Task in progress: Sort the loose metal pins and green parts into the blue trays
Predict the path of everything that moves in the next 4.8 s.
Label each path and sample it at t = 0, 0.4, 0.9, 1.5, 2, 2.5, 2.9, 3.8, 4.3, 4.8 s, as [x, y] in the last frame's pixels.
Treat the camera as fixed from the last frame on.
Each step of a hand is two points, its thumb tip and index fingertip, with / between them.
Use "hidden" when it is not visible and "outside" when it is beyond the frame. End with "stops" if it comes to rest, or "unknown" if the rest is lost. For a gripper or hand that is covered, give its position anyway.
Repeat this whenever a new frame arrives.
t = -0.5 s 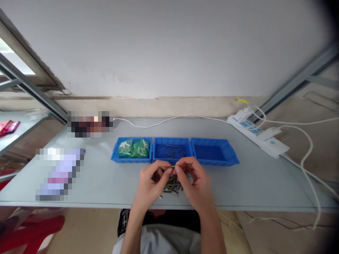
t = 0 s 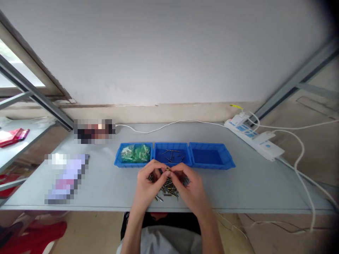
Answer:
metal pin: [169, 169] [166, 160] [169, 162] [166, 166] [169, 166] [180, 153] hidden hidden hidden hidden
metal pin: hidden hidden hidden hidden hidden hidden hidden [163, 167] [170, 167] [167, 167]
left hand: [167, 170]/[168, 172] [163, 162]/[163, 164] [166, 164]/[168, 165] [165, 169]/[165, 171] [167, 167]/[168, 168] [154, 162]/[157, 161] [148, 161]/[154, 165] [162, 170]/[164, 171] [167, 169]/[169, 170] [165, 169]/[166, 170]
right hand: [171, 172]/[170, 176] [174, 161]/[169, 162] [177, 161]/[170, 161] [170, 171]/[165, 169] [171, 169]/[168, 166] [182, 157]/[180, 156] [168, 174]/[164, 171] [166, 166]/[163, 168] [172, 166]/[168, 167] [171, 166]/[165, 167]

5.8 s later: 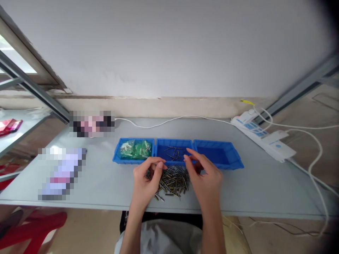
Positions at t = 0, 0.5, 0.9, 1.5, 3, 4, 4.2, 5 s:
metal pin: hidden hidden hidden [160, 173] [169, 165] hidden hidden hidden
left hand: [162, 161]/[165, 165] [151, 159]/[157, 165] [153, 159]/[158, 166] [153, 160]/[159, 166] [166, 166]/[170, 167] [148, 158]/[154, 160] stops
right hand: [188, 156]/[186, 151] [171, 179]/[166, 173] [166, 176]/[162, 171] [165, 176]/[162, 176] [170, 168]/[170, 165] [179, 165]/[176, 166] [173, 175]/[170, 172] [168, 177]/[165, 178]

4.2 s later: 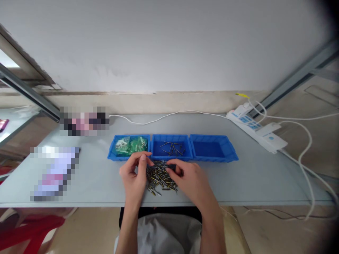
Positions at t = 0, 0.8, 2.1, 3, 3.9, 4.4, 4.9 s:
metal pin: hidden hidden [162, 160] [176, 150] hidden hidden hidden
left hand: [144, 154]/[150, 156] [144, 154]/[151, 156] [160, 161]/[160, 162] [161, 159]/[162, 157] [148, 154]/[153, 159] [145, 155]/[151, 159] [144, 154]/[150, 159]
right hand: [169, 170]/[166, 167] [164, 172]/[162, 173] [165, 162]/[163, 164] [177, 153]/[175, 151] [173, 177]/[168, 173] [169, 181]/[165, 179] [162, 196]/[157, 194]

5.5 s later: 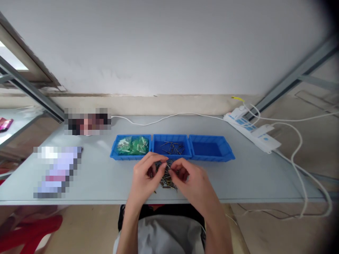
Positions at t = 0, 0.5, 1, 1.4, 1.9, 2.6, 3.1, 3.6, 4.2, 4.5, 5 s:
metal pin: [168, 166] [164, 160] [164, 158] [167, 155] hidden hidden hidden hidden hidden hidden hidden
metal pin: hidden hidden hidden hidden hidden hidden [171, 176] [171, 164] [167, 159] stops
left hand: [164, 162]/[167, 162] [162, 162]/[166, 163] [162, 160]/[164, 160] [162, 158]/[164, 158] [153, 153]/[158, 158] [153, 154]/[158, 158] [153, 154]/[158, 158] [153, 154]/[158, 158] [165, 162]/[167, 164] stops
right hand: [173, 172]/[172, 173] [168, 162]/[165, 161] [167, 162]/[164, 157] [170, 155]/[167, 155] [176, 166]/[173, 165] [175, 183]/[176, 180] [175, 178]/[176, 179] [174, 165]/[174, 167] [169, 162]/[167, 161] stops

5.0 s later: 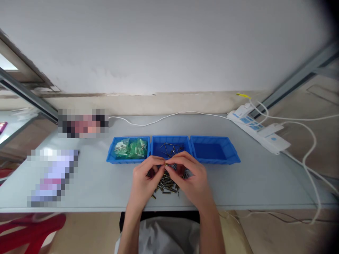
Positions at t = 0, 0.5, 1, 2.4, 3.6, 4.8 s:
metal pin: hidden hidden hidden [168, 163] [168, 165] [176, 152]
left hand: [163, 165]/[165, 168] [153, 159]/[158, 159] [151, 158]/[156, 160] [165, 166]/[168, 167] [165, 167]/[167, 168] [156, 161]/[159, 160]
right hand: [169, 166]/[166, 166] [182, 154]/[182, 147] [174, 179]/[171, 175] [171, 164]/[172, 167] [171, 164]/[171, 167] [182, 153]/[179, 149]

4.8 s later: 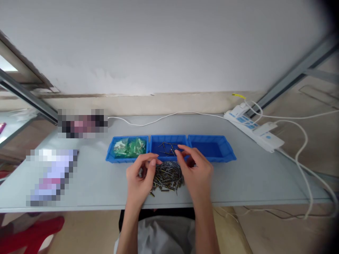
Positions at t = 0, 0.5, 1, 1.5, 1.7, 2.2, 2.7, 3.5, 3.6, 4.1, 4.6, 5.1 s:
metal pin: hidden hidden [167, 166] [166, 162] [166, 162] [167, 159] [166, 163] hidden hidden hidden hidden hidden
left hand: [154, 159]/[158, 158] [147, 158]/[153, 160] [149, 158]/[155, 160] [162, 162]/[162, 162] [164, 162]/[163, 163] [164, 161]/[166, 161] [162, 164]/[164, 165] [153, 161]/[152, 153] [149, 160]/[152, 158] [144, 157]/[151, 161] [141, 156]/[147, 160] [142, 155]/[149, 159]
right hand: [180, 151]/[177, 148] [173, 175]/[169, 176] [171, 168]/[171, 171] [167, 162]/[166, 165] [168, 162]/[166, 165] [173, 160]/[169, 161] [169, 163]/[165, 163] [182, 150]/[180, 147] [183, 151]/[180, 148] [171, 186]/[166, 183] [171, 194]/[164, 194] [173, 194]/[167, 194]

